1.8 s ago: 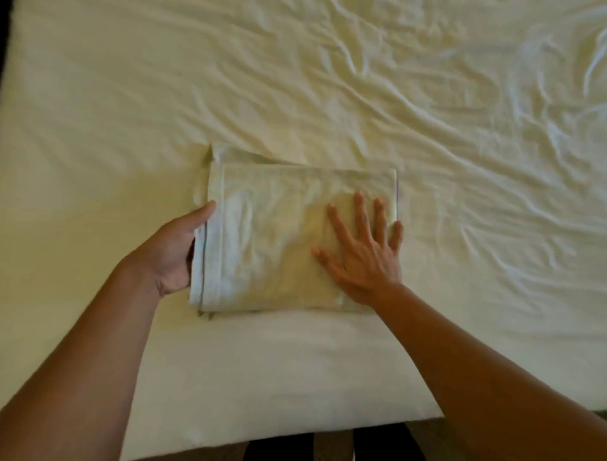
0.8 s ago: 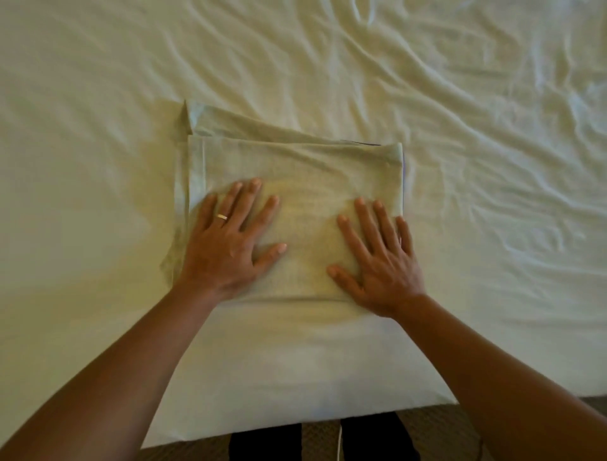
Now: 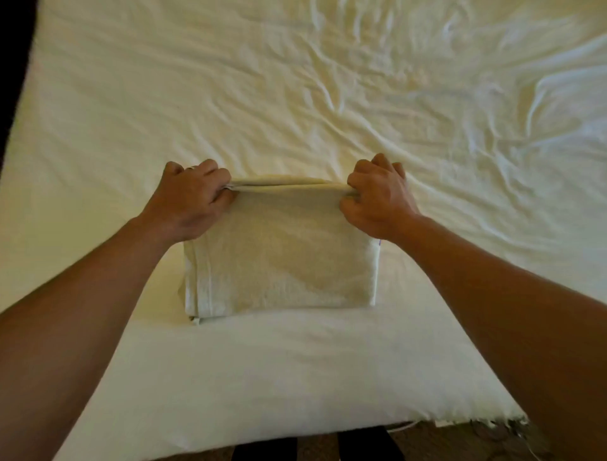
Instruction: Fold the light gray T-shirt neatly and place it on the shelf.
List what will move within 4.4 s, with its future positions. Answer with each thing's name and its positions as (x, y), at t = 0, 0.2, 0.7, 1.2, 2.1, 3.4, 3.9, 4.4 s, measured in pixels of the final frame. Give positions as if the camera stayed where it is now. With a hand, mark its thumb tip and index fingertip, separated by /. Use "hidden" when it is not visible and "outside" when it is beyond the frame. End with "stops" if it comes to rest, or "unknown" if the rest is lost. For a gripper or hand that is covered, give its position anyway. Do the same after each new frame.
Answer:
light gray T-shirt with purple and yellow print: (283, 245) (283, 155) (287, 275) (286, 294) (288, 300) hidden hidden hidden
left hand: (230, 184)/(219, 193) (195, 130)/(188, 138) (232, 345)/(231, 345) (264, 253)/(244, 224) (213, 308)/(201, 296) unknown
right hand: (349, 196)/(358, 201) (373, 144)/(382, 147) (349, 333)/(354, 323) (312, 276)/(313, 243) (356, 262)/(369, 257) unknown

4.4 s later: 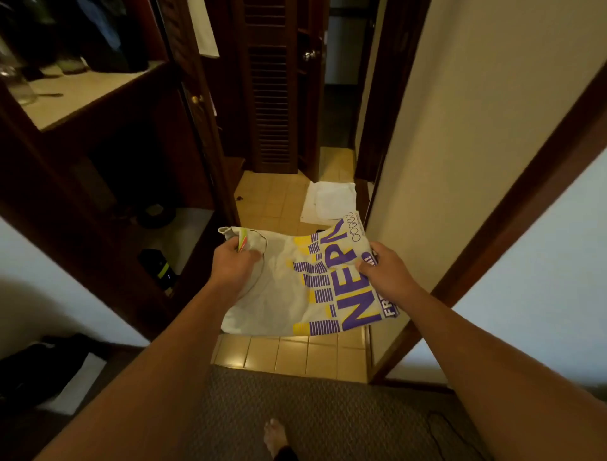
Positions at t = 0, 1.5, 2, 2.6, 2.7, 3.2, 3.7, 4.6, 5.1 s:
light gray T-shirt with purple and yellow print: (305, 283) (275, 125) (257, 104) (224, 82) (219, 82) (194, 84) (188, 126) (162, 134) (162, 150)
left hand: (260, 244)/(263, 240) (250, 110)/(252, 108) (236, 93)/(234, 94) (205, 76)/(201, 77) (200, 76)/(197, 77) (177, 79)/(171, 81) (174, 125)/(175, 122) (146, 130)/(145, 125) (152, 157)/(147, 157)
right hand: (356, 258)/(358, 250) (298, 113)/(300, 111) (274, 90)/(274, 89) (232, 70)/(231, 70) (226, 70)/(225, 70) (199, 72)/(195, 72) (190, 114)/(186, 113) (168, 121)/(162, 119) (166, 132)/(164, 133)

